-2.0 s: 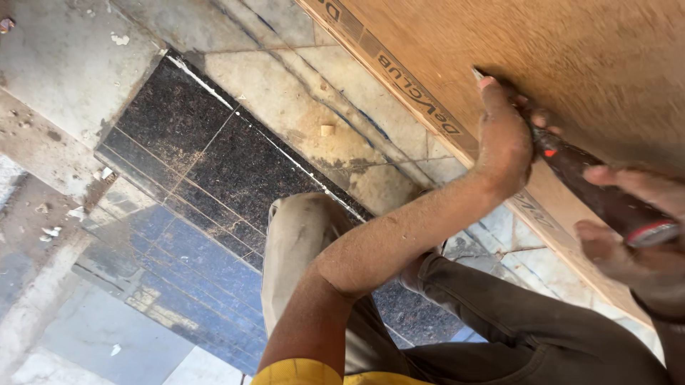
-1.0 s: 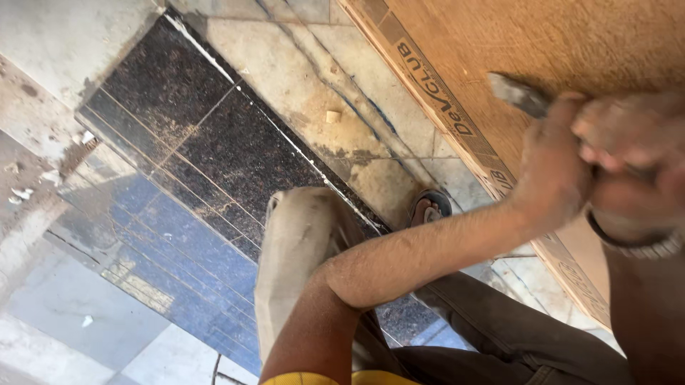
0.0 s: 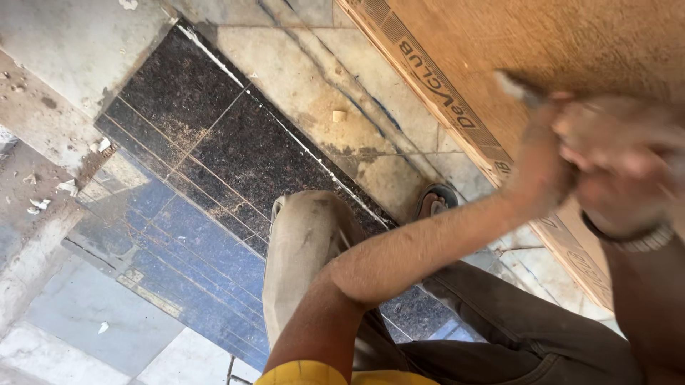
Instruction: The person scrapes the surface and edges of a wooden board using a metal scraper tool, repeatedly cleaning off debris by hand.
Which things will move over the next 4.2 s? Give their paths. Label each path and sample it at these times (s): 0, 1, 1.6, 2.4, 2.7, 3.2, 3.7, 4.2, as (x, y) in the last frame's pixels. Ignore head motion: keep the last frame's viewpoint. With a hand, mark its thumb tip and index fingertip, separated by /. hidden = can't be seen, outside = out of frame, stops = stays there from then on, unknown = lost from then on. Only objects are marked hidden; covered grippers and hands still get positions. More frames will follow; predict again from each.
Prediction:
metal scraper with black and red handle: (546, 105) (546, 148) (484, 194) (456, 205) (465, 207) (466, 194) (472, 195) (472, 199)
left hand: (547, 97)/(571, 97) (487, 145)/(486, 174) (478, 80)/(472, 88) (454, 81)/(457, 90) (421, 77)/(431, 88) (466, 88)/(458, 87) (475, 98)/(462, 91) (449, 83)/(444, 78)
right hand: (634, 167)/(602, 159) (527, 144)/(523, 150) (468, 203)/(474, 203) (451, 218)/(454, 216) (457, 215)/(468, 220) (456, 208)/(467, 206) (463, 206)/(476, 207) (462, 211)/(479, 210)

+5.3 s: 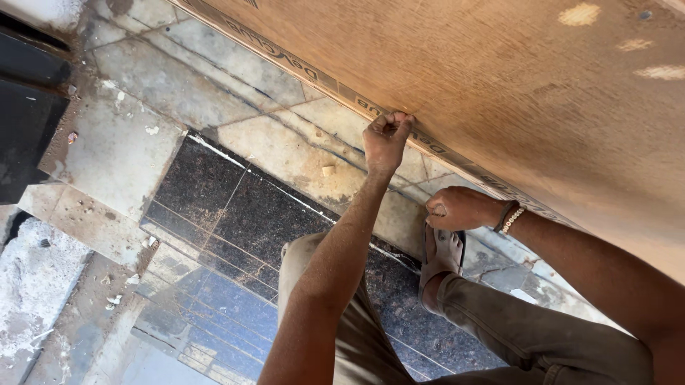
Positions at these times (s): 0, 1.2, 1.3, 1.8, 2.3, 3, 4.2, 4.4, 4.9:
left hand: (408, 121)/(406, 122) (402, 113)/(404, 117) (401, 113)/(404, 118) (398, 114)/(400, 118) (402, 113)/(405, 117) (407, 116)/(408, 116) (412, 114)/(414, 119) (412, 113)/(414, 115) (413, 108)/(418, 115)

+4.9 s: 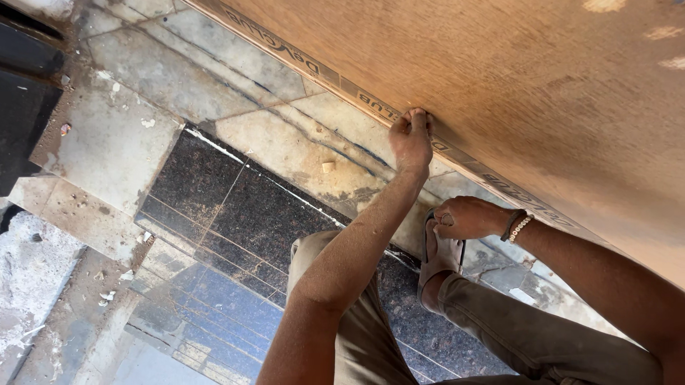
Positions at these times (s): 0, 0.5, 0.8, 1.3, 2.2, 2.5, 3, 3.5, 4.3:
left hand: (420, 107)/(425, 114) (421, 102)/(418, 113) (420, 108)/(415, 117) (433, 117)/(411, 107) (419, 114)/(404, 106) (411, 107)/(402, 102) (417, 111)/(401, 105) (425, 120)/(404, 108) (422, 111)/(411, 106)
right hand: (439, 233)/(448, 226) (432, 229)/(437, 215) (436, 230)/(447, 223) (432, 228)/(441, 221) (431, 227)/(445, 222) (433, 227)/(442, 220) (432, 227)/(450, 222) stops

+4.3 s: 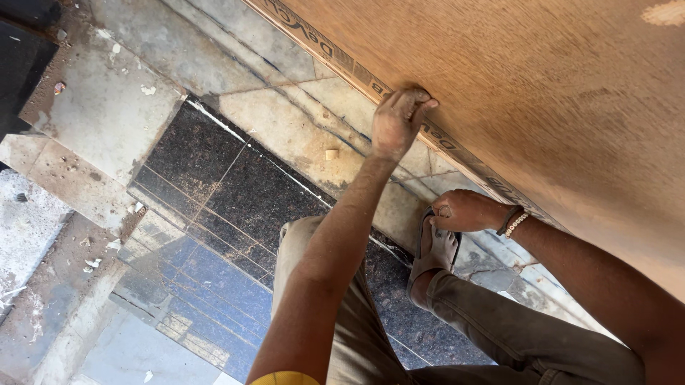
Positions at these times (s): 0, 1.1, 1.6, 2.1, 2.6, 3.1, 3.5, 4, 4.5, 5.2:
metal scraper with black and red handle: (443, 212) (445, 215) (444, 212) (445, 213) (440, 213) (442, 213) (447, 212) (448, 212) (563, 201) (482, 138)
left hand: (436, 104)/(426, 99) (426, 106)/(422, 104) (441, 107)/(430, 102) (442, 109)/(435, 104) (439, 106)/(431, 102) (435, 101)/(427, 99) (431, 110)/(426, 107) (436, 101)/(426, 116) (387, 96)/(398, 114) (547, 214)/(469, 132)
right hand: (432, 223)/(447, 221) (438, 227)/(446, 221) (436, 225)/(448, 221) (434, 225)/(446, 220) (431, 226)/(442, 219) (434, 227)/(439, 212) (436, 224)/(451, 220) (441, 224)/(453, 221) outside/(639, 242) (540, 201)/(522, 190)

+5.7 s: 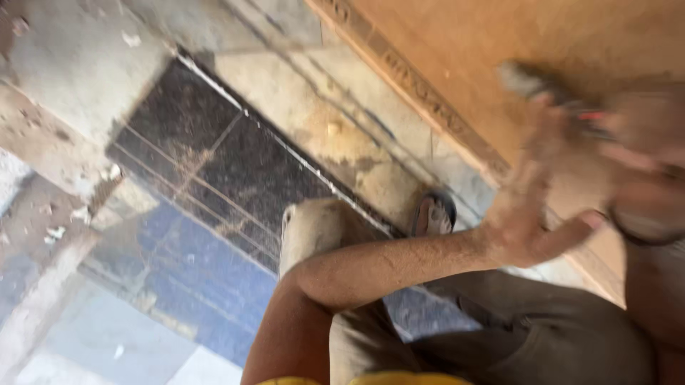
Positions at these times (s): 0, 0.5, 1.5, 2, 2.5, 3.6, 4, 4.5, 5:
metal scraper with black and red handle: (583, 114) (605, 129) (530, 112) (528, 134) (494, 108) (495, 116) (531, 114) (538, 118) (529, 120)
left hand: (584, 223)/(536, 138) (584, 230)/(546, 140) (544, 201)/(493, 125) (520, 186)/(495, 144) (523, 147)/(511, 107) (516, 154)/(511, 128) (542, 177)/(493, 119) (535, 166)/(495, 108) (537, 170)/(494, 115)
right hand: (615, 182)/(591, 170) (603, 171)/(580, 161) (541, 179)/(598, 137) (527, 164)/(540, 126) (577, 149)/(550, 138) (552, 156)/(539, 130) (623, 135)/(592, 125) (565, 161)/(572, 122) (546, 160)/(564, 120)

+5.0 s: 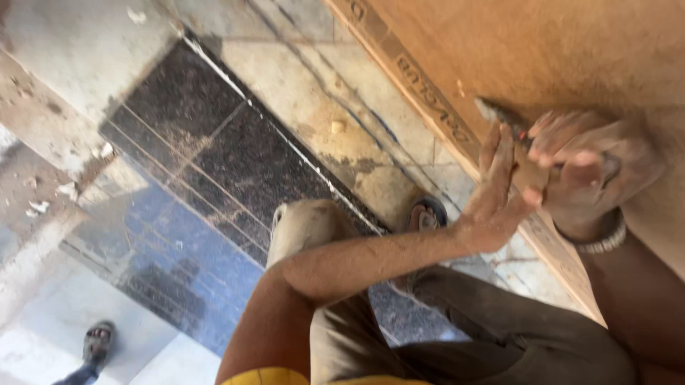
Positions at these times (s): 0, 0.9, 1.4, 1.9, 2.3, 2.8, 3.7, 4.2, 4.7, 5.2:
metal scraper with black and red handle: (530, 137) (505, 124) (548, 128) (507, 162) (509, 169) (511, 155) (510, 146) (504, 149) stops
left hand: (534, 185)/(495, 129) (534, 185)/(484, 128) (540, 194)/(503, 131) (458, 90)/(445, 88) (443, 81)/(445, 83) (444, 83)/(437, 81) (498, 100)/(449, 73) (473, 92)/(459, 89) (464, 83)/(460, 87) (467, 90)/(460, 93)
right hand: (545, 177)/(564, 140) (526, 160)/(547, 125) (542, 166)/(545, 132) (486, 156)/(488, 161) (483, 163)/(494, 173) (487, 153)/(491, 158) (483, 144)/(491, 149) (482, 146)/(486, 154) stops

